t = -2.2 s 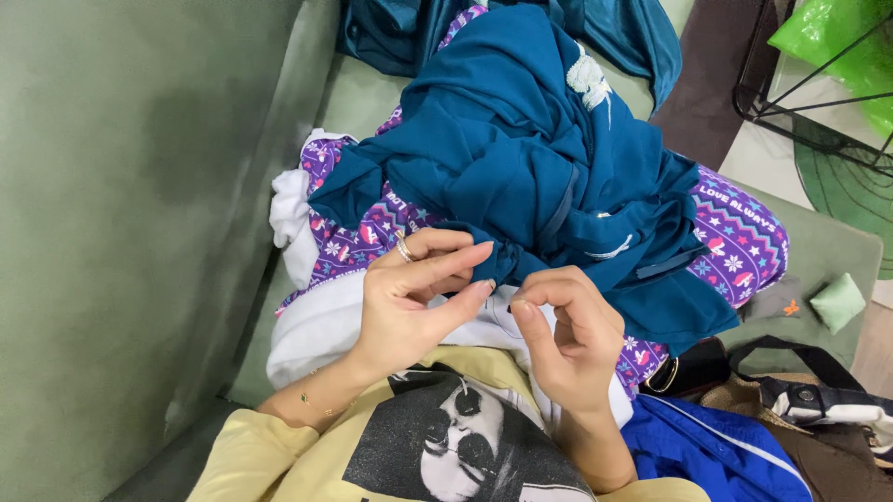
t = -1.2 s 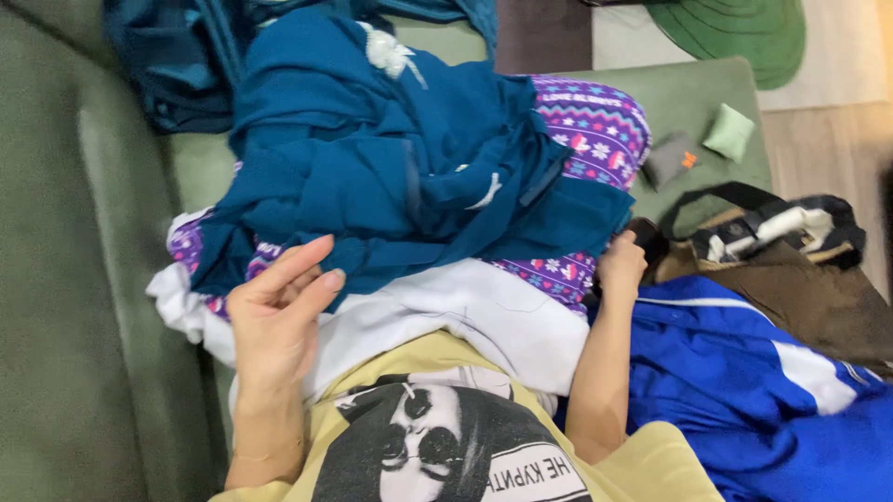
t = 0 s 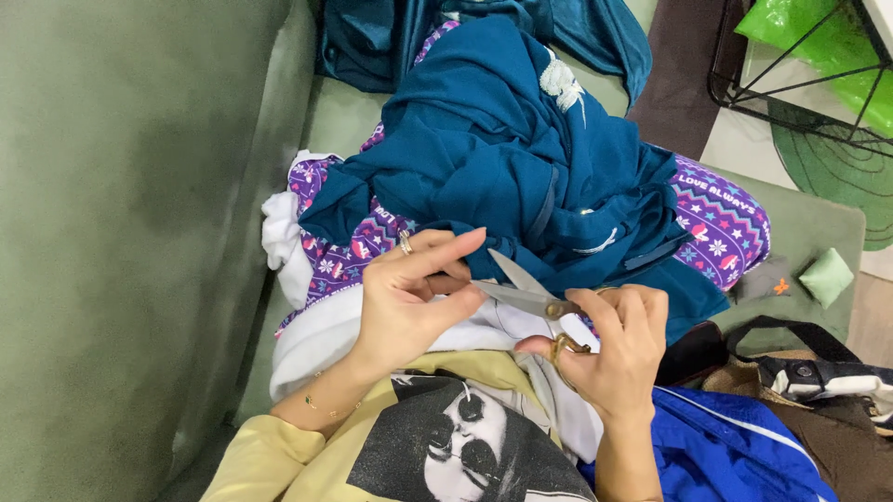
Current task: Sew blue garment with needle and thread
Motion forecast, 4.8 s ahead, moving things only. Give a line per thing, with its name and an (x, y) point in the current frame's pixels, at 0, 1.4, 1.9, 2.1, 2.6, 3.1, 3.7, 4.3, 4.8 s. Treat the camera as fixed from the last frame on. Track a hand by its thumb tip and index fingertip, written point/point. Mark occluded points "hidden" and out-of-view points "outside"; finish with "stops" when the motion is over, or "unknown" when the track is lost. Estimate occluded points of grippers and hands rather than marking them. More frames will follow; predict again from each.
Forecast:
teal blue garment: (509, 167) (489, 167) (499, 160) (495, 160) (491, 159) (494, 159) (493, 158) (490, 160) (485, 162)
gold-handled scissors: (544, 305) (655, 359) stops
left hand: (484, 291)/(476, 234) (464, 225)/(475, 225) (482, 229)/(480, 237) (463, 207)/(469, 209) (453, 199)/(466, 194) (449, 192)/(464, 190) (420, 188)/(430, 180) (414, 191)/(424, 185) (424, 199)/(438, 179)
right hand: (519, 352)/(571, 297) (674, 288)/(694, 277) (486, 255)/(489, 217) (510, 235)/(502, 223) (499, 219)/(492, 205) (495, 231)/(511, 194) (521, 224)/(515, 214) (513, 218)/(512, 228) (544, 176)/(531, 185)

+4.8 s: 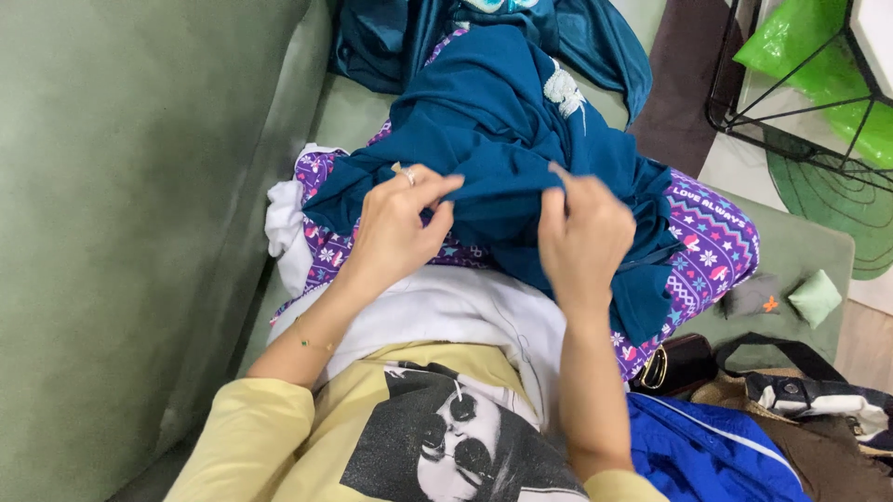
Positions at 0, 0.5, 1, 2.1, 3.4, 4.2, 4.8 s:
teal blue garment: (505, 167) (523, 162) (530, 169) (519, 175) (513, 175) (513, 170) (515, 168)
sewing needle with thread: hidden hidden hidden (497, 288) (495, 303) (472, 293) (474, 280)
left hand: (444, 199)/(460, 181) (432, 189)/(463, 163) (466, 212)/(462, 221) (476, 271)/(461, 206) (420, 237)/(389, 194) (458, 280)/(452, 240) (464, 281)/(461, 246)
right hand: (560, 184)/(547, 192) (522, 321)/(522, 323) (546, 346)/(547, 358) (485, 298)/(500, 287) (501, 308)/(493, 300) (481, 294)/(483, 298) (487, 299)/(481, 283)

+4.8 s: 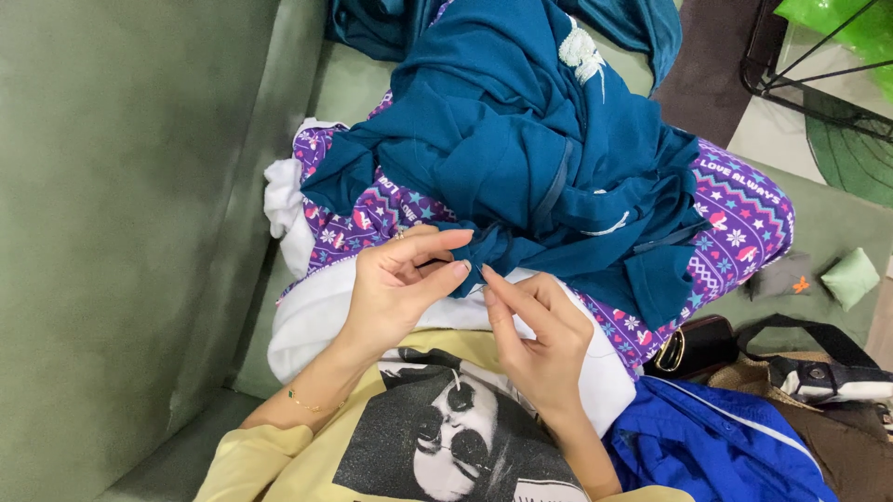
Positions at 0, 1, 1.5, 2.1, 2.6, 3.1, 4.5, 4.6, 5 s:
teal blue garment: (523, 146) (525, 146) (525, 146) (521, 145) (517, 155) (520, 164) (579, 189) (545, 190) (545, 190)
gold-handled scissors: (671, 347) (671, 347) (671, 347) (671, 347) (671, 347) (671, 347) (695, 363) (697, 358) (832, 358)
sewing needle with thread: (477, 269) (485, 271) (486, 274) hidden hidden hidden hidden hidden (502, 226)
left hand: (467, 270)/(465, 232) (473, 273)/(472, 233) (476, 275)/(473, 231) (466, 262)/(461, 223) (451, 255)/(444, 214) (443, 247)/(455, 232) (517, 233)/(520, 234) (514, 229)/(517, 230) (502, 224)/(504, 226)
right hand: (491, 289)/(484, 273) (501, 282)/(490, 268) (502, 283)/(508, 270) (544, 343)/(553, 351) outside outside (684, 375)/(709, 361) (682, 369)/(704, 356) (758, 351)/(800, 349)

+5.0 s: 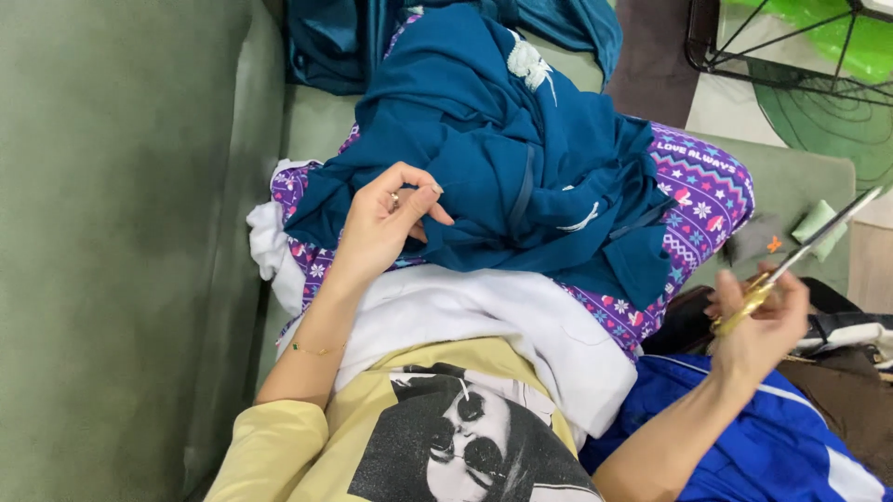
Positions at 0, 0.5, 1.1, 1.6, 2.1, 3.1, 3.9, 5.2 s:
gold-handled scissors: (779, 272) (510, 275) (504, 279) (723, 303) (663, 327) stops
sewing needle with thread: (438, 191) (438, 201) (441, 203) (426, 194) (490, 176) (517, 216) (521, 225) (525, 225)
left hand: (437, 188)/(440, 192) (439, 196)/(444, 199) (440, 198)/(445, 203) (419, 195)/(416, 210) (481, 182)/(485, 197) (513, 213)/(511, 200) (519, 208)/(516, 223) (506, 194)/(504, 208)
right hand: (713, 280)/(751, 270) (497, 307)/(524, 274) (493, 312)/(518, 280) (705, 291)/(733, 311) (704, 488)/(682, 427) (531, 243)/(536, 251) (515, 221)/(530, 235) (527, 247)/(561, 276)

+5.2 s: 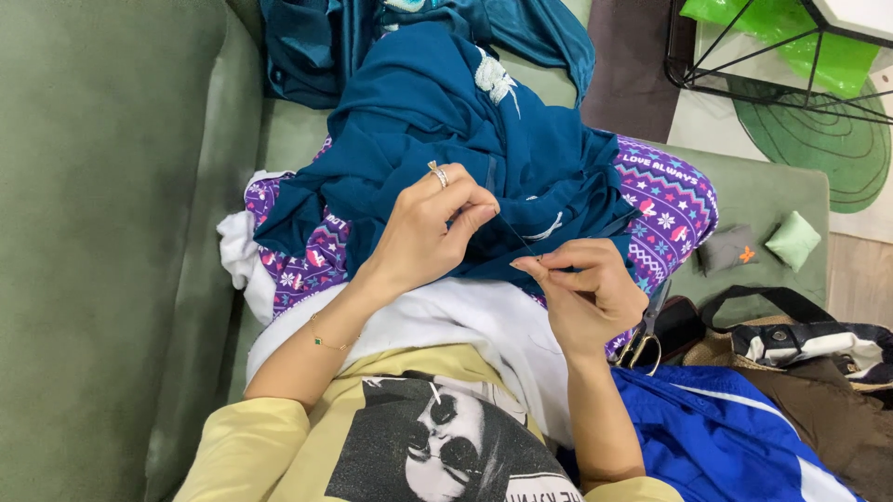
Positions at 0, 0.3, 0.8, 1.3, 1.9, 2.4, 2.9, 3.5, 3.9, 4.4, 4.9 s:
sewing needle with thread: (513, 233) (506, 228) (498, 215) (484, 214) (485, 210) (489, 217) (551, 244) (556, 250) (524, 239) (510, 248) (502, 237)
left hand: (495, 203)/(494, 216) (485, 189)/(488, 202) (482, 188)/(483, 199) (476, 185)/(475, 200) (462, 185)/(463, 197) (452, 189)/(449, 199) (483, 241)/(491, 201) (538, 248)/(561, 253) (518, 242)/(516, 248) (507, 234)/(498, 243) (490, 207)/(488, 219)
right hand: (516, 254)/(549, 283) (513, 259)/(545, 289) (516, 245)/(542, 226) (488, 248)/(490, 225) (562, 244)/(552, 253) (594, 235)/(585, 241) (599, 236)/(588, 239) (590, 259)/(578, 254) (525, 236)/(527, 235) (503, 255)/(527, 210) (527, 262)/(524, 268)

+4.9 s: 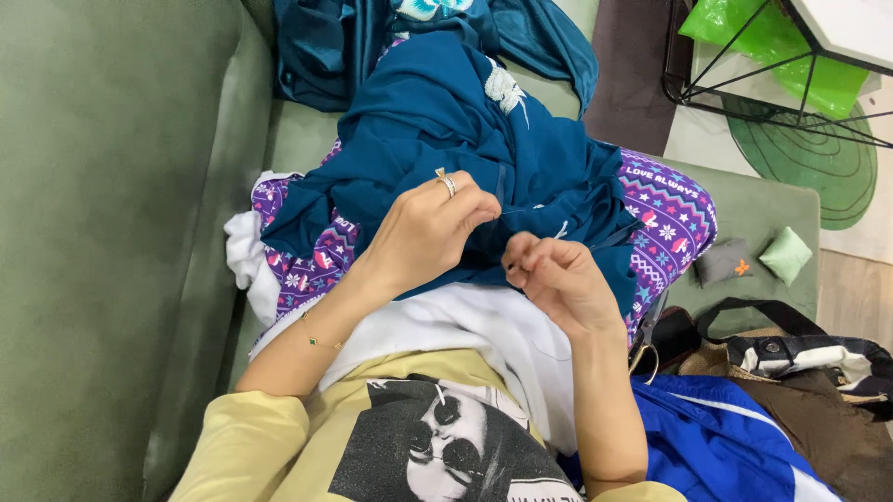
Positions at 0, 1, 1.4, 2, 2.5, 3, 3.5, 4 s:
sewing needle with thread: (505, 237) (499, 253) (501, 258) (495, 263) (457, 265) (434, 209) (461, 207) (462, 204)
left hand: (496, 207)/(493, 218) (501, 237)/(489, 247) (503, 242)/(498, 252) (497, 237)/(496, 247) (443, 230)/(448, 238) (368, 195)/(375, 196) (321, 183)/(328, 183) (318, 188)/(326, 183)
right hand: (529, 263)/(526, 269) (492, 254)/(507, 262) (492, 257)/(513, 262) (496, 263)/(517, 290) (465, 280)/(489, 298) (509, 206)/(506, 214) (580, 200)/(576, 210) (610, 192)/(613, 207)

